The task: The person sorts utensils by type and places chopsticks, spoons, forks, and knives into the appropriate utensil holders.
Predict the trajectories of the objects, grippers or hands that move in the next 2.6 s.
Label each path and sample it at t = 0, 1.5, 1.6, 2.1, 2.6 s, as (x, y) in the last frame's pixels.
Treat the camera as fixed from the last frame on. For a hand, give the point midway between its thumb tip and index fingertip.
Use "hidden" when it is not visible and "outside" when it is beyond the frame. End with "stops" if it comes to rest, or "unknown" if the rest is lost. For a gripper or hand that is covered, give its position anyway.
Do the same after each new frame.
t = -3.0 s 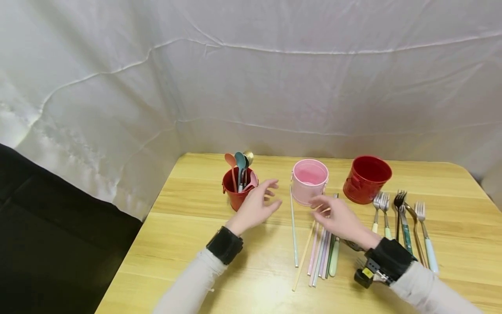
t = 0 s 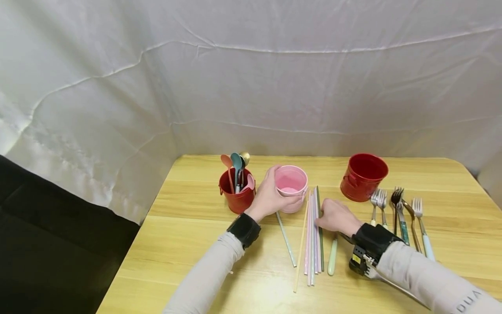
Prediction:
dark green chopstick: (320, 229) (332, 215) (332, 213) (328, 198) (318, 176)
right hand: (322, 221) (328, 206) (329, 204) (325, 189) (318, 166)

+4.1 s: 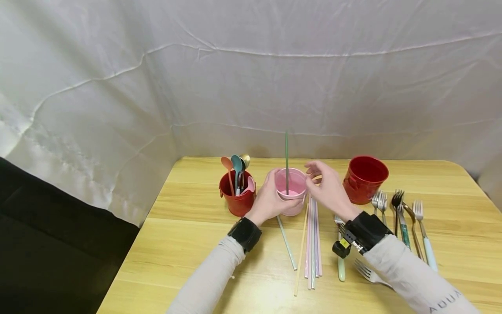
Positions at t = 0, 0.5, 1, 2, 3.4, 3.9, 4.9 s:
pale pink chopstick: (318, 235) (318, 235) (318, 235) (320, 236) (325, 231) (325, 231) (328, 219)
right hand: (308, 172) (322, 191) (322, 213) (320, 228) (323, 227) (322, 226) (327, 212)

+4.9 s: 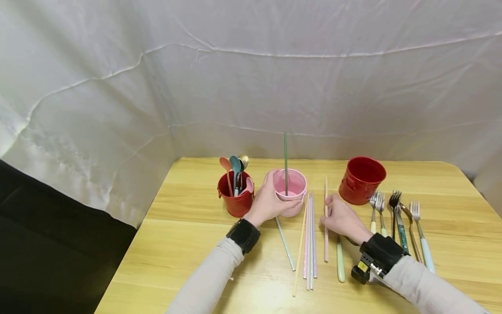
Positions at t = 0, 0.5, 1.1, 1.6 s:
pale pink chopstick: (326, 220) (325, 198) (320, 167) (311, 144)
right hand: (325, 213) (326, 193) (322, 167) (310, 153)

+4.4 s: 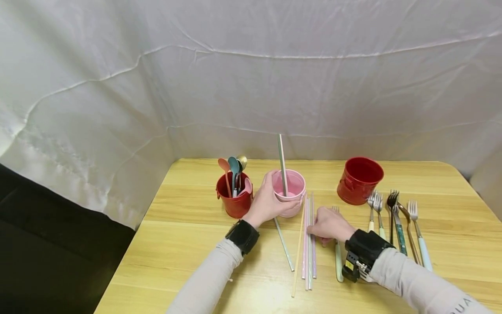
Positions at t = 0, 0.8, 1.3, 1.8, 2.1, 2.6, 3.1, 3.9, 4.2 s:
lavender chopstick: (314, 236) (316, 235) (317, 234) (322, 234) (321, 229) (321, 215) (319, 191) (321, 138) (309, 138)
right hand: (314, 232) (314, 230) (315, 228) (316, 228) (317, 220) (318, 209) (320, 189) (317, 146) (306, 147)

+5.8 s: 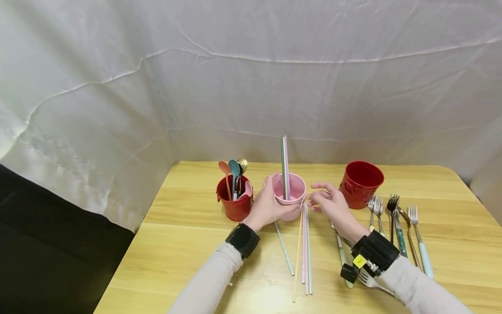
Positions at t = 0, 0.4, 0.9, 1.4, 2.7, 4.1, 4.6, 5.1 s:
pink chopstick: (304, 242) (304, 242) (304, 242) (304, 242) (315, 246) (320, 235) (325, 229) (325, 210)
yellow chopstick: (298, 252) (298, 252) (298, 252) (298, 252) (315, 256) (322, 251) (318, 253) (318, 253)
light blue chopstick: (309, 250) (309, 250) (309, 250) (309, 250) (321, 252) (326, 249) stops
pale pink chopstick: (306, 250) (306, 250) (306, 250) (306, 250) (318, 252) stops
right hand: (314, 191) (312, 200) (315, 216) (308, 229) (311, 231) (318, 228) (320, 223) (322, 202)

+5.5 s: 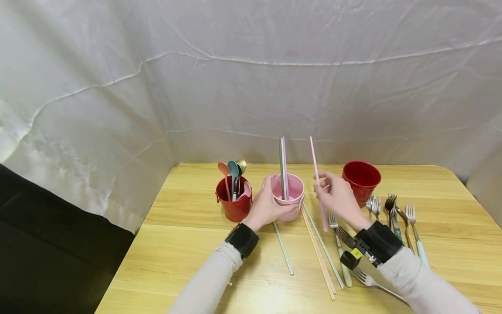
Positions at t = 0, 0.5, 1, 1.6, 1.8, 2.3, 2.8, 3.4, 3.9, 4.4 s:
pink chopstick: (318, 184) (313, 151) (301, 150) (289, 165) (288, 170) stops
right hand: (317, 182) (311, 157) (298, 156) (290, 167) (293, 171) (304, 184) (310, 202) (312, 225) (319, 239) (318, 240)

